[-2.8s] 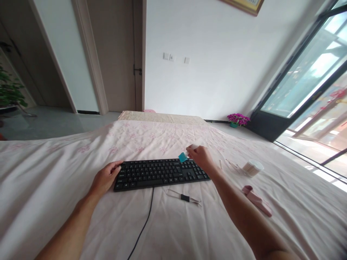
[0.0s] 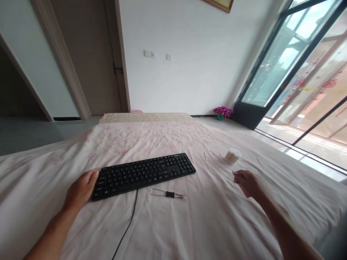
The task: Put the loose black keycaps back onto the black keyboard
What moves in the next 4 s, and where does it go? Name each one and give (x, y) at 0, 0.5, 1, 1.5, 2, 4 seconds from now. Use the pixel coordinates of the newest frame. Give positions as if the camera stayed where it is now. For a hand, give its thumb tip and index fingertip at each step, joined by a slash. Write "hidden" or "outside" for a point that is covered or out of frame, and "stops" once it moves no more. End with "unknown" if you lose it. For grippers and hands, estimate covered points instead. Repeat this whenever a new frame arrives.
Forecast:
black keyboard: (145, 176) (146, 174) (148, 161) (150, 167) (155, 170) (163, 173)
left hand: (97, 173)/(100, 171) (98, 168)/(101, 175) (53, 169)/(82, 158) (41, 197)/(72, 176) unknown

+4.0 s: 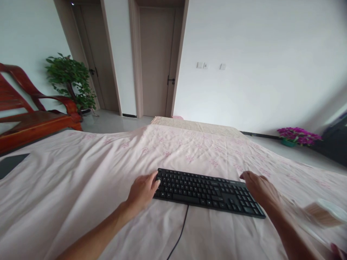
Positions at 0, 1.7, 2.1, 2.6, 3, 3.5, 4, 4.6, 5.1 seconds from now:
wire keycap puller: hidden (165, 163) (166, 163) (172, 158) (180, 168) (180, 167) (173, 164) stops
black keycap: hidden hidden hidden (152, 168) (159, 157) (164, 154) stops
left hand: (158, 180)/(160, 172) (161, 167)/(163, 168) (160, 167)/(163, 167) (159, 167)/(161, 164) (159, 158)/(160, 152) (164, 156)/(167, 150) (162, 160)/(164, 160) (168, 171)/(169, 169) (170, 171)/(169, 171)
right hand: (246, 177)/(242, 181) (162, 162)/(161, 163) (163, 162)/(163, 164) (173, 156)/(172, 156) (179, 168)/(176, 168) (179, 167)/(177, 167) (172, 161)/(171, 162) (169, 162)/(168, 164) (169, 162)/(168, 164)

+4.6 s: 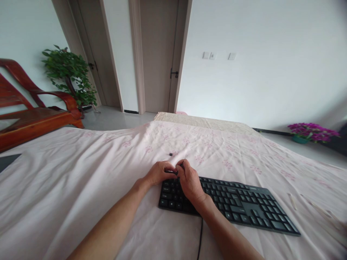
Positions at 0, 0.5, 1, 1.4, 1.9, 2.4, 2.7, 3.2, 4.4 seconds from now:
wire keycap puller: (181, 167) (181, 167) (181, 169) (184, 170) (191, 164) (193, 164) (192, 164) (196, 167) (188, 170)
black keycap: hidden hidden hidden hidden (172, 163) (174, 153) (173, 154) stops
left hand: (177, 176)/(177, 173) (179, 176)/(177, 175) (178, 175)/(176, 176) (179, 173)/(178, 173) (173, 164)/(175, 161) (176, 155)/(178, 154) (174, 156)/(178, 155) (179, 163)/(182, 163) (180, 175)/(182, 174)
right hand: (178, 166)/(177, 169) (179, 166)/(177, 168) (179, 169)/(177, 170) (181, 169)/(180, 170) (194, 162)/(191, 163) (195, 162)/(192, 163) (196, 162)/(192, 163) (198, 163)/(195, 164) (187, 169)/(185, 169)

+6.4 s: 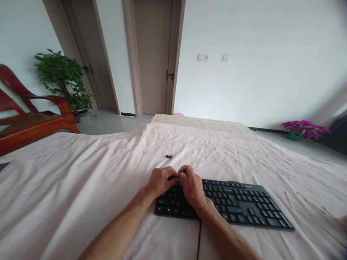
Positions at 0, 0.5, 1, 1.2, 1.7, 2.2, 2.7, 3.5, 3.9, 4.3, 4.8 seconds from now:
wire keycap puller: (184, 172) (191, 167) stops
black keycap: hidden (174, 167) (174, 155) (174, 156) (167, 156) stops
left hand: (179, 178)/(179, 178) (174, 170)/(174, 166) (175, 156)/(176, 153) (175, 157)/(177, 155) (168, 153)/(169, 154) (167, 158)/(168, 157) (166, 158)/(169, 155) (169, 158)/(171, 157) (171, 159)/(173, 156) (174, 160)/(175, 158) (147, 146)/(144, 144)
right hand: (182, 173)/(180, 174) (193, 166)/(190, 165) stops

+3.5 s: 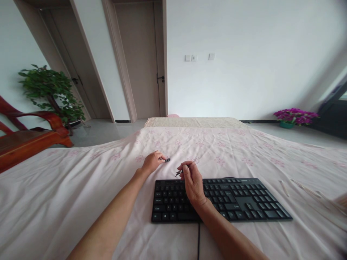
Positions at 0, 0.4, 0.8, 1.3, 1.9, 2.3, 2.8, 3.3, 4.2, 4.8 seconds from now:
left hand: (164, 161)/(165, 160) (166, 162)/(167, 159) (169, 163)/(170, 160) (141, 152)/(137, 150) (135, 150)/(133, 150) (140, 149)/(139, 149) (164, 162)/(166, 159) (168, 163)/(168, 158) (165, 159)/(167, 154) (176, 183)/(177, 178)
right hand: (185, 166)/(182, 167) (185, 166)/(182, 168) (186, 166)/(182, 168) (186, 166)/(182, 168) (186, 167)/(183, 168) (185, 166)/(183, 168) (185, 166)/(182, 168) (185, 166)/(182, 168) (184, 166)/(181, 168) (179, 172)/(177, 174)

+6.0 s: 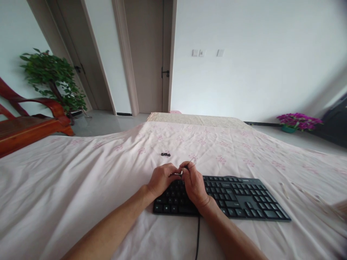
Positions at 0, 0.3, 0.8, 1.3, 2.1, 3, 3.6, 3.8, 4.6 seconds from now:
wire keycap puller: (185, 168) (189, 165) (193, 164) (194, 163) (195, 164) (189, 167) (190, 170) (191, 169) (198, 165)
black keycap: hidden (178, 174) (173, 159) (174, 154) hidden (164, 154) (164, 154) (164, 154) hidden
black keycap: hidden hidden hidden hidden hidden hidden hidden (184, 174) (176, 153)
left hand: (180, 176)/(180, 175) (178, 176)/(180, 173) (171, 159)/(175, 157) (173, 155)/(175, 156) (171, 157)/(173, 154) (185, 178)/(185, 175) (186, 175)/(183, 178) (185, 176)/(186, 173) (176, 156)/(179, 155)
right hand: (184, 168)/(181, 168) (190, 164)/(186, 163) (195, 162)/(190, 161) (195, 162)/(190, 161) (198, 160)/(193, 160) (188, 168)/(186, 168) (189, 170)/(186, 171) (191, 167)/(188, 168) (200, 162)/(195, 162)

